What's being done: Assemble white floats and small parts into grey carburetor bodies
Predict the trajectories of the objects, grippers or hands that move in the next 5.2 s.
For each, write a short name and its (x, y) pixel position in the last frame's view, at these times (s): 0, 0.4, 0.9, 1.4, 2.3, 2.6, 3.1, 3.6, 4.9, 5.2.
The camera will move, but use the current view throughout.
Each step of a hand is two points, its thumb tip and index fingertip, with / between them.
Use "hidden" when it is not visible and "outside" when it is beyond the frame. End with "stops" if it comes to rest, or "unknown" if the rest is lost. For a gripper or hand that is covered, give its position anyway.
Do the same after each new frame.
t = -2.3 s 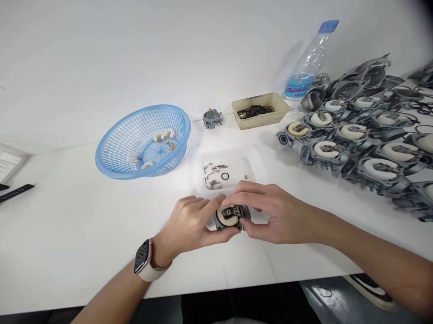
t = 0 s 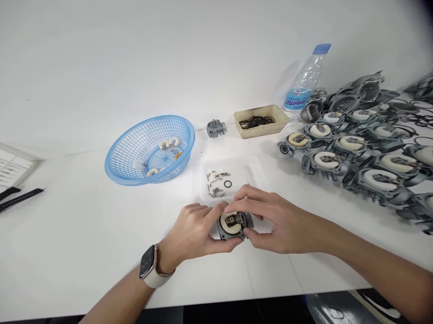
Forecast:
right hand: (249, 228)/(226, 216) (249, 224)/(226, 213) (250, 229)/(226, 213) (252, 230)/(224, 212) (252, 226)/(225, 207) (253, 223)/(228, 204) (248, 218)/(226, 206) (252, 224)/(223, 208) (256, 229)/(229, 202) (253, 225)/(228, 200)

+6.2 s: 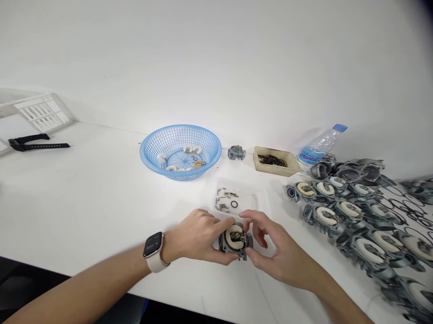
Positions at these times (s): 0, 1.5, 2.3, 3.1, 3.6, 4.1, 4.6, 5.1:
right hand: (251, 247)/(239, 217) (253, 245)/(237, 221) (252, 247)/(237, 220) (252, 249)/(234, 224) (253, 252)/(237, 220) (252, 250)/(237, 220) (252, 246)/(237, 219) (255, 254)/(237, 224)

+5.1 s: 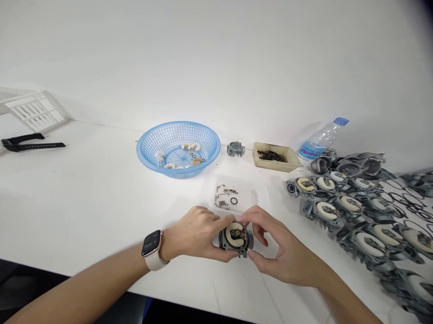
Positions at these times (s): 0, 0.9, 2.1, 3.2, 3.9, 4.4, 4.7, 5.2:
right hand: (255, 251)/(237, 221) (253, 248)/(235, 222) (254, 247)/(237, 225) (252, 244)/(235, 229) (253, 238)/(237, 218) (252, 238)/(236, 217) (254, 247)/(235, 222) (252, 238)/(237, 217)

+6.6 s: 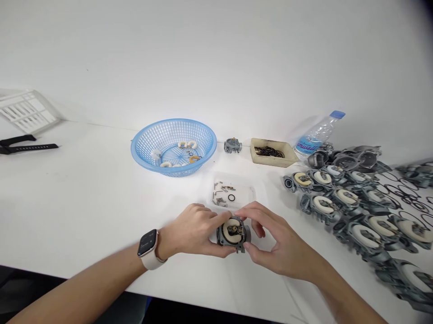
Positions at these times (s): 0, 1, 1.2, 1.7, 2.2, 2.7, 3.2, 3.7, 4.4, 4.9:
left hand: (234, 250)/(232, 218) (234, 251)/(232, 218) (234, 249)/(232, 217) (234, 249)/(232, 217) (234, 250)/(232, 219) (234, 251)/(232, 219) (233, 250)/(231, 219) (234, 250)/(231, 219) (235, 249)/(233, 217) (232, 245)/(228, 208)
right hand: (251, 241)/(233, 216) (251, 243)/(233, 218) (250, 238)/(233, 216) (250, 237)/(233, 215) (250, 235)/(233, 217) (250, 239)/(234, 221) (250, 234)/(233, 218) (251, 241)/(233, 223) (250, 238)/(232, 221) (238, 252)/(227, 214)

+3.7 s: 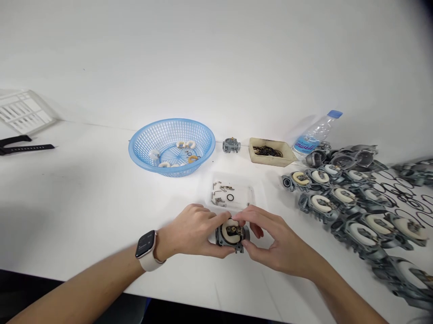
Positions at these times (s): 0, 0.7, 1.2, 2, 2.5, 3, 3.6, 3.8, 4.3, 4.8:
grey carburetor body without float: hidden (63, 165) (63, 165) (63, 165) (57, 158) (132, 189) (224, 239) (237, 238) (232, 236) (234, 238)
left hand: (233, 250)/(230, 219) (233, 249)/(232, 217) (231, 245)/(227, 208) unknown
right hand: (249, 241)/(231, 223) (249, 238)/(231, 222) (236, 252)/(226, 214) unknown

